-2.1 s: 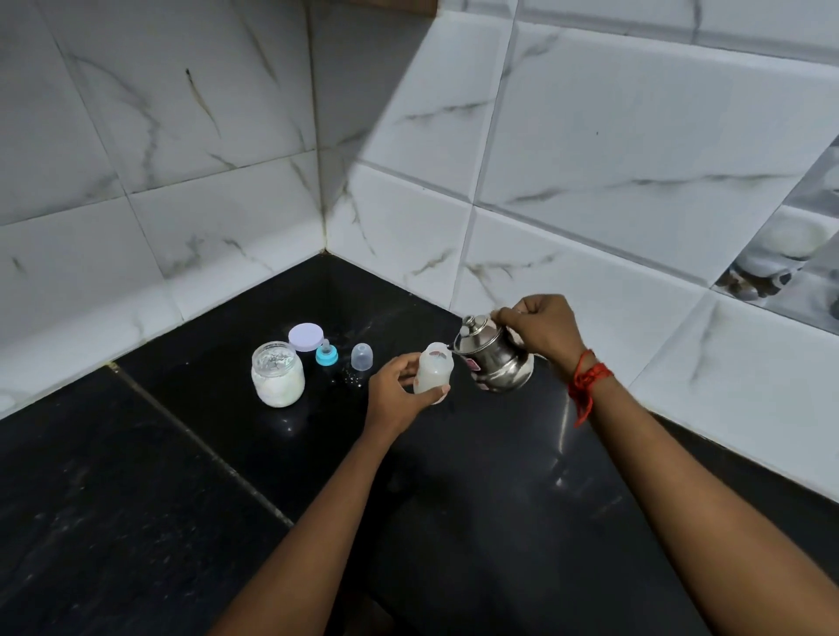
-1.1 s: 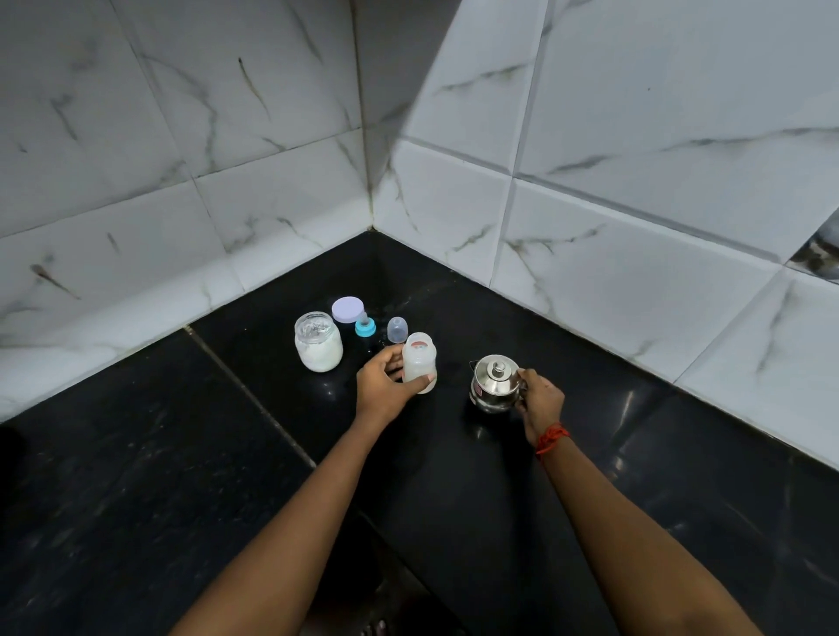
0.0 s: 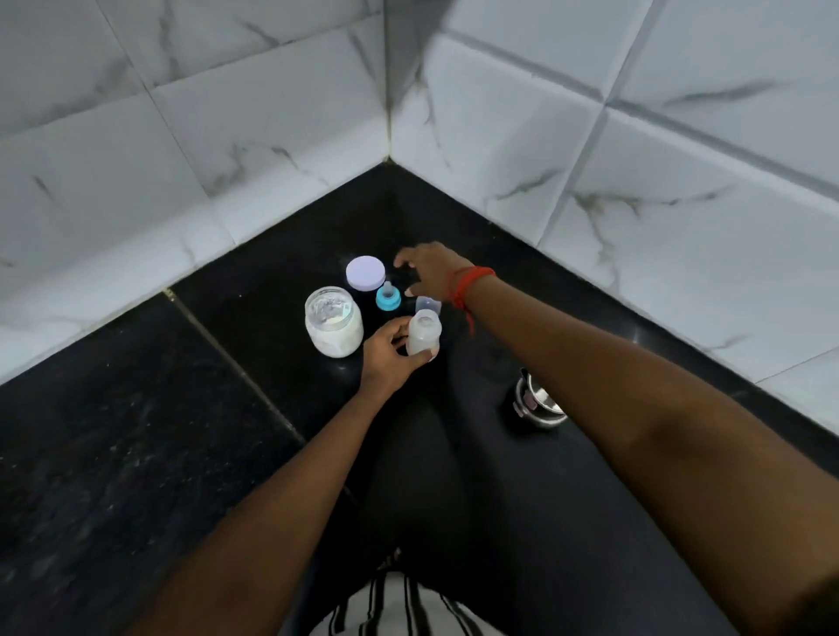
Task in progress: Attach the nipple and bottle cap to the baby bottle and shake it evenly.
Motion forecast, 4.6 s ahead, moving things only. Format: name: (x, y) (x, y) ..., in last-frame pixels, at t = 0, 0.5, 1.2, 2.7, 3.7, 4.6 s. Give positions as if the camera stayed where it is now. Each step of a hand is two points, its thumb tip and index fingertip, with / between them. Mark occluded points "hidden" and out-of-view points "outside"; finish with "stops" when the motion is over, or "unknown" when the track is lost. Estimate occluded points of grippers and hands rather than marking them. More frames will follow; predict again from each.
bottle nipple with blue ring: (388, 296) (385, 301) (426, 315) (419, 322) (423, 329) (424, 329)
left hand: (429, 357)/(416, 326) (429, 363)/(413, 328) (431, 361)/(414, 333) (429, 363)/(416, 329) (417, 371)/(409, 335) (420, 369)/(407, 335)
right hand: (411, 291)/(400, 264) (391, 301)/(377, 291) (441, 323)/(414, 307) (421, 338)/(405, 305) (457, 312)/(445, 277) (437, 312)/(419, 291)

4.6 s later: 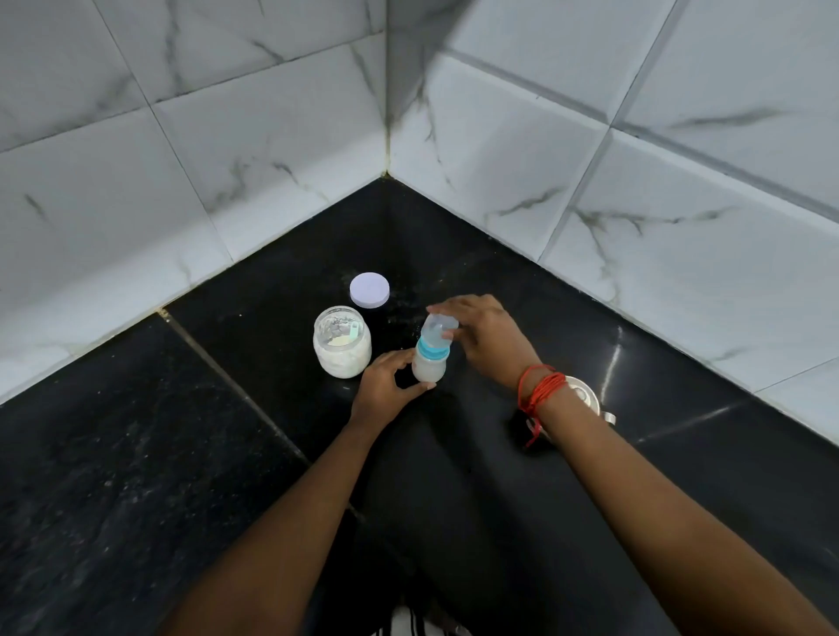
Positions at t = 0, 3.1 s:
baby bottle: (430, 363) (562, 354)
bottle nipple with blue ring: (434, 346) (633, 333)
clear bottle cap: (439, 329) (668, 332)
right hand: (453, 331)/(434, 310) (646, 333)/(558, 298)

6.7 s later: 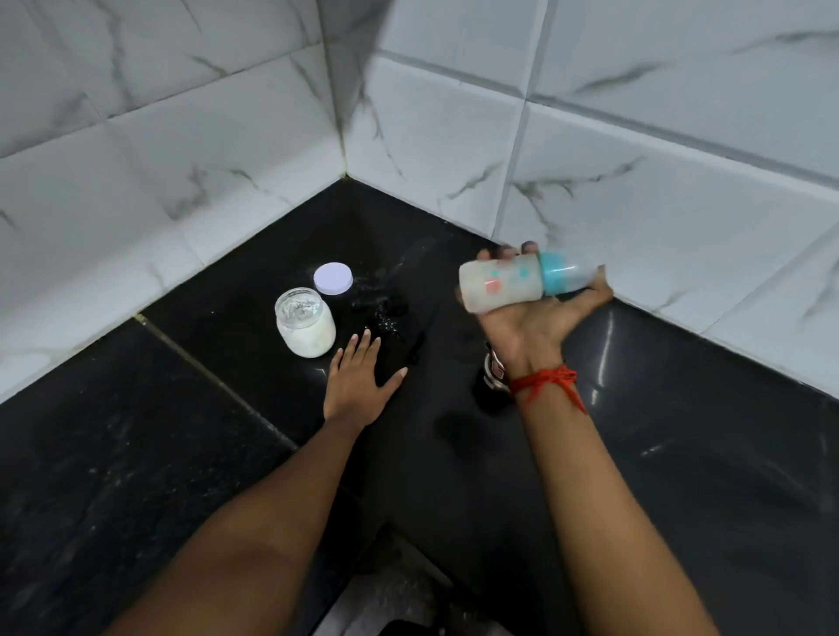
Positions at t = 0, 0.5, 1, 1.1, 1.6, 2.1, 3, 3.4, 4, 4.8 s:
baby bottle: hidden hidden (502, 273) (454, 320) (484, 281) (444, 328) (463, 305) (444, 333) (464, 321) (438, 350)
bottle nipple with blue ring: hidden hidden (559, 259) (478, 287) (536, 263) (468, 291) (507, 271) (482, 302) (505, 286) (467, 313)
clear bottle cap: hidden hidden (586, 259) (493, 263) (562, 255) (482, 266) (531, 253) (503, 281) (528, 266) (485, 289)

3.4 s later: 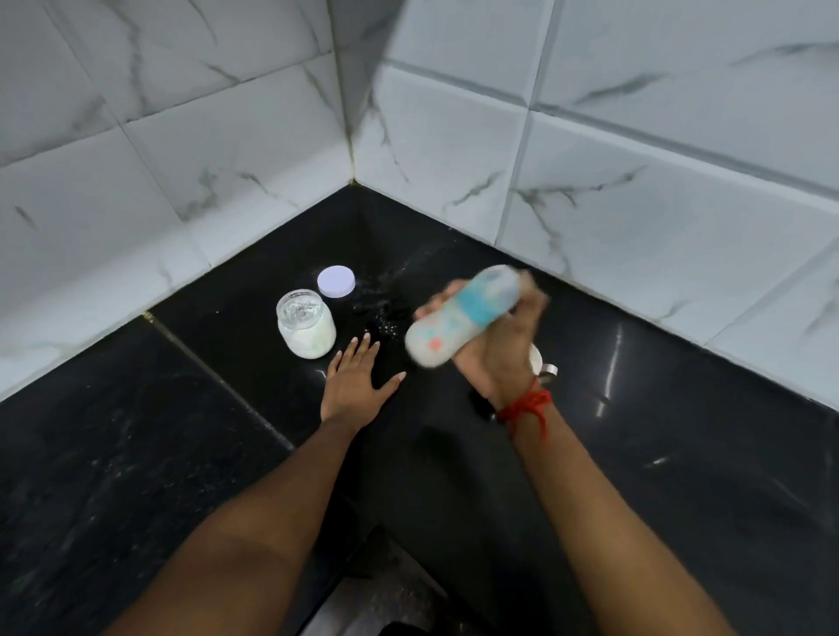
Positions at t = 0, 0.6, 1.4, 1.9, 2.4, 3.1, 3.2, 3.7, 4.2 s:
baby bottle: (439, 334) (459, 323) (433, 351) (466, 327) (498, 302) (453, 334) (480, 316) (486, 301) (438, 333)
bottle nipple with blue ring: (477, 304) (500, 290) (462, 315) (506, 297) (552, 278) (476, 298) (528, 290) (537, 282) (470, 301)
clear bottle cap: (498, 285) (523, 270) (480, 292) (528, 282) (578, 272) (492, 272) (554, 275) (562, 274) (489, 279)
right hand: (539, 263)/(471, 282) (578, 243)/(494, 263) (525, 268)/(470, 291) unknown

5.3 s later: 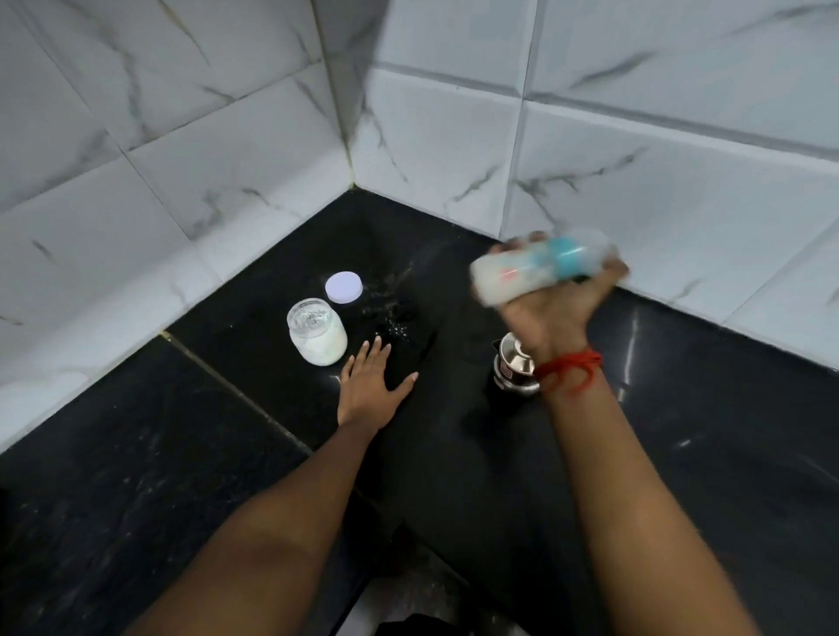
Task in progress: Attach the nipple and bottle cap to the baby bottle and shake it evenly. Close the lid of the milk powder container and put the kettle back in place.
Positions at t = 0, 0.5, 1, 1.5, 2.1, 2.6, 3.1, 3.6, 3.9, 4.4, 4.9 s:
baby bottle: (511, 274) (466, 304) (457, 300) (495, 279) (473, 311) (451, 311) (448, 329) stops
bottle nipple with blue ring: (565, 257) (500, 271) (490, 266) (544, 256) (505, 269) (451, 283) (448, 306) stops
clear bottle cap: (593, 250) (521, 252) (510, 245) (569, 245) (520, 250) (450, 263) (449, 295) hidden hidden hidden (448, 293)
lavender jar lid: (343, 287) (343, 287) (343, 287) (343, 287) (343, 287) (343, 287) (343, 287) (343, 287) (343, 287) (338, 287) (311, 276)
left hand: (412, 372)/(385, 343) (414, 371)/(387, 343) (412, 371)/(385, 342) (413, 372)/(385, 344) (412, 371)/(385, 343) (412, 370)/(385, 341) (413, 370)/(385, 342) (365, 372)/(358, 368) (329, 360)/(282, 340) (339, 351)/(306, 323) (339, 352)/(305, 325)
right hand: (590, 235)/(517, 249) (557, 234)/(494, 259) (545, 223)/(487, 247) (574, 242)/(505, 248) (474, 279)/(470, 272) (434, 308)/(446, 269) (441, 326)/(449, 291) (415, 287)/(432, 261) (363, 276)/(360, 246) (341, 305)/(327, 272) (322, 291)/(290, 263)

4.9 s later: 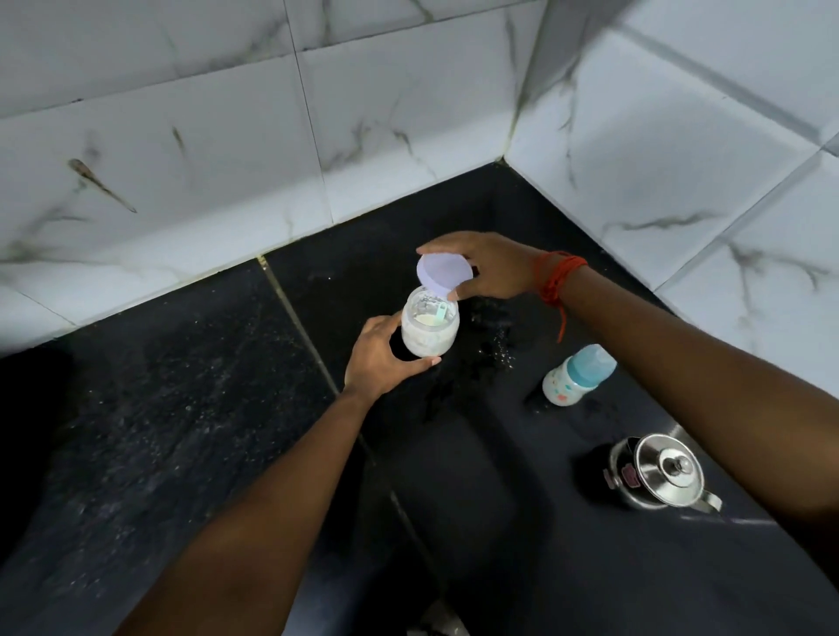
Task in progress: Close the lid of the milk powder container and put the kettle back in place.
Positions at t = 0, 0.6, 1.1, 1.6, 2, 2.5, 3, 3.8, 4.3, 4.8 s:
small steel kettle: (655, 473) (655, 473) (655, 473) (655, 473) (655, 473) (655, 473) (655, 473) (678, 448) (589, 296) (511, 319)
glass jar of milk powder: (430, 323) (429, 330) (428, 331) (426, 333) (428, 301) (431, 286) (438, 285) stops
lavender jar lid: (444, 271) (429, 308) (427, 309) (422, 315) (430, 282) (435, 262) stops
left hand: (436, 362)/(407, 313) (436, 360)/(407, 315) (435, 361)/(407, 315) (434, 360)/(408, 314) (421, 349)/(399, 321) (427, 358)/(414, 336) (493, 425)/(477, 393) (469, 408)/(453, 377) (451, 384)/(433, 353) (451, 382)/(432, 350)
right hand: (452, 297)/(427, 248) (440, 333)/(414, 289) (454, 324)/(398, 295) (438, 329)/(403, 292) (435, 307)/(418, 262) (429, 290)/(441, 228) (636, 436)/(680, 412) (666, 446)/(721, 441) (601, 328)/(585, 284) (521, 334)/(497, 295)

